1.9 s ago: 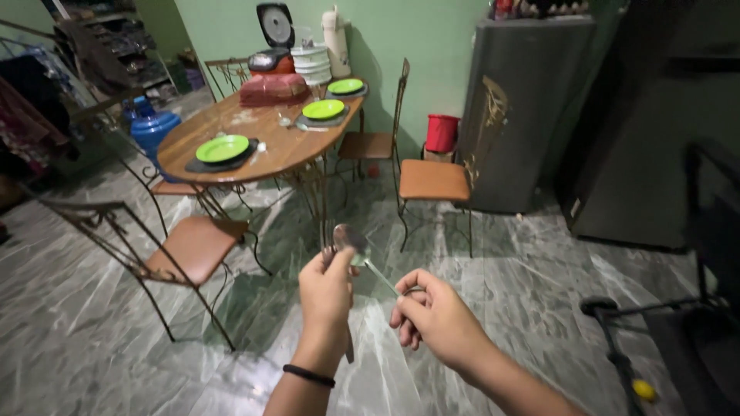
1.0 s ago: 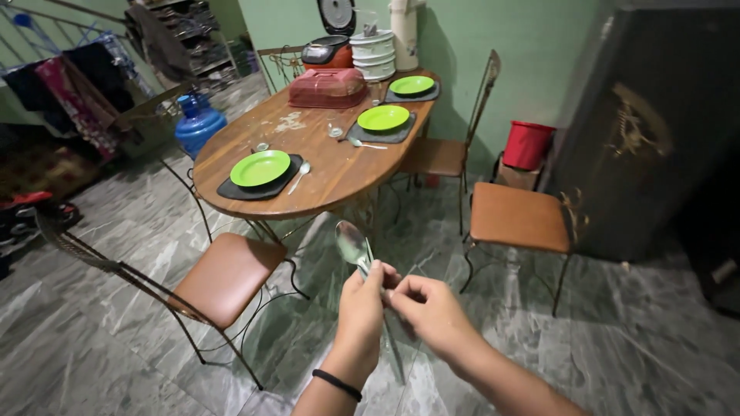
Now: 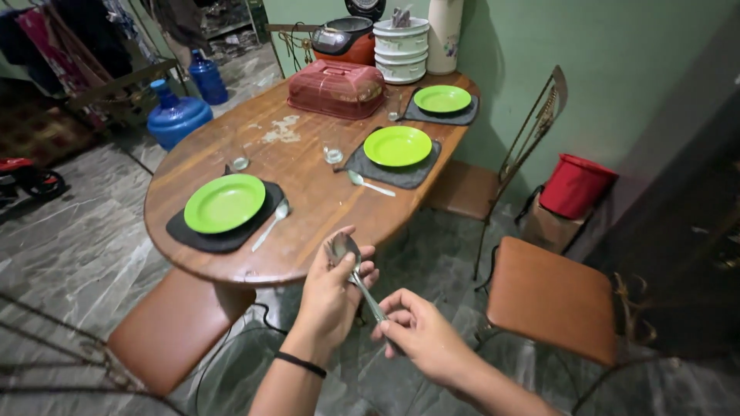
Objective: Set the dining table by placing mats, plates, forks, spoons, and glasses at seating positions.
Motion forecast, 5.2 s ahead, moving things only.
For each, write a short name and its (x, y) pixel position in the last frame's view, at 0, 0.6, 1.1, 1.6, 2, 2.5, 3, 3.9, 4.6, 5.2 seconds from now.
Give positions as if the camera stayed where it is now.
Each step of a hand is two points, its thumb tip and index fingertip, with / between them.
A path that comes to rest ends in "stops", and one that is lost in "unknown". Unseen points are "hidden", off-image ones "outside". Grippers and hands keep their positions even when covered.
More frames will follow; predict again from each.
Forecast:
bunch of forks and spoon: (368, 296) (344, 226) (348, 224) (346, 218) (353, 212) (339, 216) (315, 216) (323, 183) (334, 179) (333, 169)
metal spoon: (369, 184) (369, 184) (369, 184) (369, 184) (382, 196) (370, 210) (349, 222) (347, 244) stops
bright lime green plate: (398, 147) (398, 147) (398, 147) (398, 147) (398, 147) (398, 147) (398, 147) (398, 147) (383, 119) (350, 121)
left hand: (350, 253)/(350, 231) (334, 195)/(340, 202) (350, 197)/(352, 202) (359, 197)/(351, 200) (364, 195)/(360, 196) (353, 202)/(347, 208) (329, 205)/(324, 210) (337, 178)/(331, 181) (346, 173)/(341, 182) (345, 164)/(343, 168)
right hand: (381, 323)/(379, 315) (358, 239)/(360, 247) (396, 218)/(395, 218) (413, 219)/(406, 202) (415, 220)/(405, 205) (406, 225)/(395, 209) (381, 227)/(372, 213) (419, 175)/(419, 183) (400, 146)/(400, 146) (368, 135)/(366, 135)

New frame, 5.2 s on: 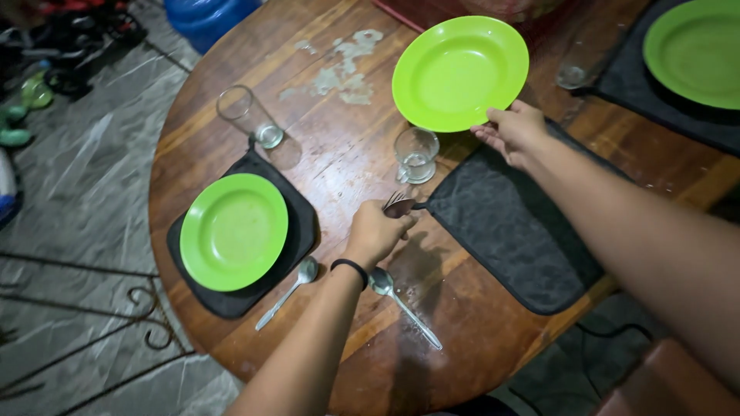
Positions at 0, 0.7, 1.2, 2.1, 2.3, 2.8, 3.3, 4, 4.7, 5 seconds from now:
bunch of forks and spoon: (387, 220) (379, 228) (376, 233) (376, 230) (363, 235) (326, 263) (301, 262) (389, 367) (373, 309) (360, 289)
bright lime green plate: (460, 74) (422, 89) stops
dark gray cloth mat: (526, 217) (526, 217) (526, 217) (516, 216) (511, 228) (474, 260) (460, 276) (460, 262) (483, 262) (485, 268)
left hand: (413, 218)/(409, 216) (399, 228)/(393, 225) (405, 227)/(387, 225) (403, 220)/(397, 223) (391, 227)/(381, 227) (351, 256)/(340, 250) (342, 258)/(339, 243) (440, 376)/(450, 358) (410, 283)/(413, 283) (401, 270)/(403, 276)
right hand: (490, 110)/(486, 106) (490, 148)/(488, 145) (552, 315)/(583, 320) (531, 332)/(555, 342) (525, 350)/(534, 362) (485, 385)/(493, 391) (512, 376)/(525, 384) (549, 313)/(572, 269) (516, 198)/(502, 174) (500, 193)/(480, 169)

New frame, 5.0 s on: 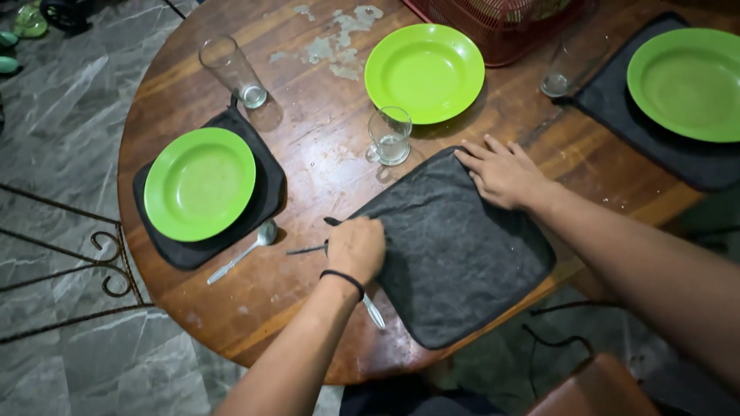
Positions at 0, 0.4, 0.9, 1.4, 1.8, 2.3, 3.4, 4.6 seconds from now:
bunch of forks and spoon: (330, 246) (330, 245) (428, 190) (446, 185) (423, 188) (378, 279) (370, 287) (320, 195)
bright lime green plate: (424, 74) (424, 74) (431, 73) (429, 47) outside (455, 208) (430, 231) (430, 231)
dark gray cloth mat: (451, 248) (450, 244) (453, 230) stops
clear glass mug: (390, 136) (390, 136) (390, 136) (390, 136) (390, 136) (390, 136) (390, 136) (338, 161)
left hand: (370, 235)/(372, 240) (371, 234)/(372, 238) (431, 195)/(447, 181) (453, 191)/(465, 172) (441, 164)/(445, 155) (406, 248)/(400, 244) (376, 270)/(370, 275) (332, 195)/(312, 178)
right hand: (474, 177)/(459, 153) (467, 164)/(463, 143) (472, 81)/(470, 99) (468, 68)/(462, 60) (507, 3)/outside (515, 192)/(495, 183) (488, 152)/(507, 152) (350, 181)/(338, 145)

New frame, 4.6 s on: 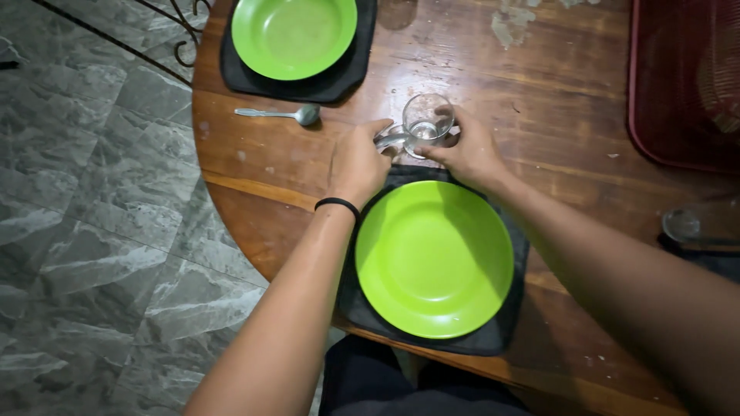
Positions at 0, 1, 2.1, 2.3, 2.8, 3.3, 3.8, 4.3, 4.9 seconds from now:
bunch of forks and spoon: (382, 143) (333, 119) (625, 283) (623, 329) (651, 318) (538, 218) (423, 110) (421, 127) (535, 118)
clear glass mug: (425, 125) (388, 116) (353, 111) stops
green plate: outside outside outside outside outside (651, 309) (528, 134) (527, 115) (545, 112)
left hand: (390, 152)/(388, 123) (332, 134)/(339, 93) (660, 300)/(636, 307) (696, 327)/(683, 320) (724, 328)/(705, 306) (574, 231)/(563, 228) (458, 107)/(453, 106) (458, 112)/(451, 113) (553, 128)/(545, 114)
right hand: (417, 154)/(437, 113) (396, 139)/(409, 99) outside/(688, 376) outside/(704, 380) outside (644, 376)/(629, 353) (558, 192)/(553, 188) (567, 172)/(569, 162) (661, 261)/(689, 289)

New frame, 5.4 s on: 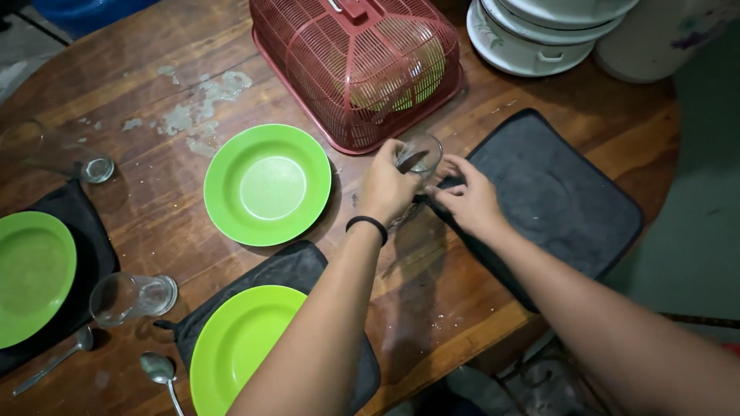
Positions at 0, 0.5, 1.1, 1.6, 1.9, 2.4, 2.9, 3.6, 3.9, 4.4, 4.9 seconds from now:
bunch of forks and spoon: (402, 171) (356, 163) (387, 220) (395, 232) (390, 229) (355, 235) (341, 224) (428, 327) (429, 338) (428, 330) (362, 266)
dark gray cloth mat: (540, 206) (540, 206) (540, 206) (522, 212) (520, 213) (486, 234) (459, 259) (463, 244) (463, 247) (473, 255) (478, 253)
small clear drinking glass: (419, 162) (373, 151) (359, 161) stops
left hand: (421, 177)/(409, 146) (373, 166)/(366, 158) (401, 214)/(388, 213) (421, 197)/(405, 207) (420, 200)/(404, 208) (380, 207)/(372, 214) (357, 220)/(341, 214) (488, 379)/(472, 344) (476, 356)/(480, 345) (473, 336)/(476, 321) (387, 250)/(395, 220)
right hand: (430, 191)/(444, 158) (384, 176)/(387, 144) (543, 265)/(559, 260) (542, 293)/(557, 306) (542, 304)/(544, 316) (495, 338)/(497, 351) (458, 367)/(460, 381) (577, 263)/(583, 271) (561, 269)/(573, 271) (554, 231)/(564, 216) (511, 172)/(488, 155)

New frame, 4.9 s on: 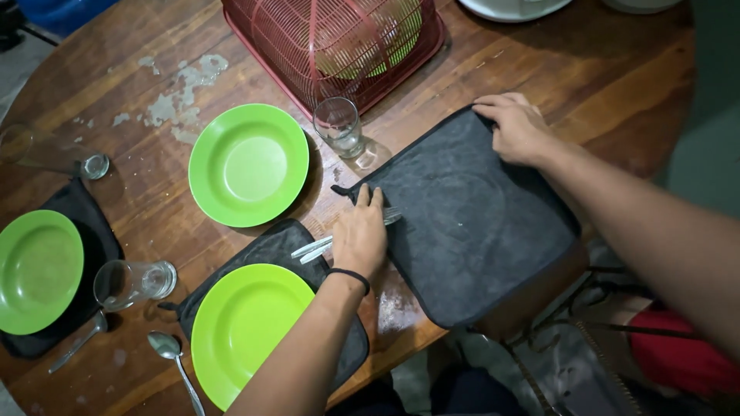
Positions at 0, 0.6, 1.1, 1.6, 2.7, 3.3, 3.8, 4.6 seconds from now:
bunch of forks and spoon: (345, 236) (357, 250) (406, 280) (300, 271) (113, 245) (304, 253) (372, 225) (347, 225)
green plate: (249, 165) (249, 165) (249, 165) (249, 165) (235, 207) (423, 251) (472, 219) (460, 212)
dark gray cloth mat: (465, 215) (450, 221) stops
left hand: (369, 218)/(376, 187) (404, 233)/(410, 219) (461, 296)/(449, 241) (339, 248)/(334, 233) (142, 228)/(139, 229) (331, 255)/(324, 250) (396, 233)/(387, 232) (365, 222)/(356, 218)
right hand: (500, 127)/(475, 111) (495, 185)/(501, 146) (521, 234)/(529, 189) (389, 217)/(390, 207) (299, 216)/(301, 201) (505, 261)/(495, 239) (546, 212)/(534, 201) (539, 192)/(558, 182)

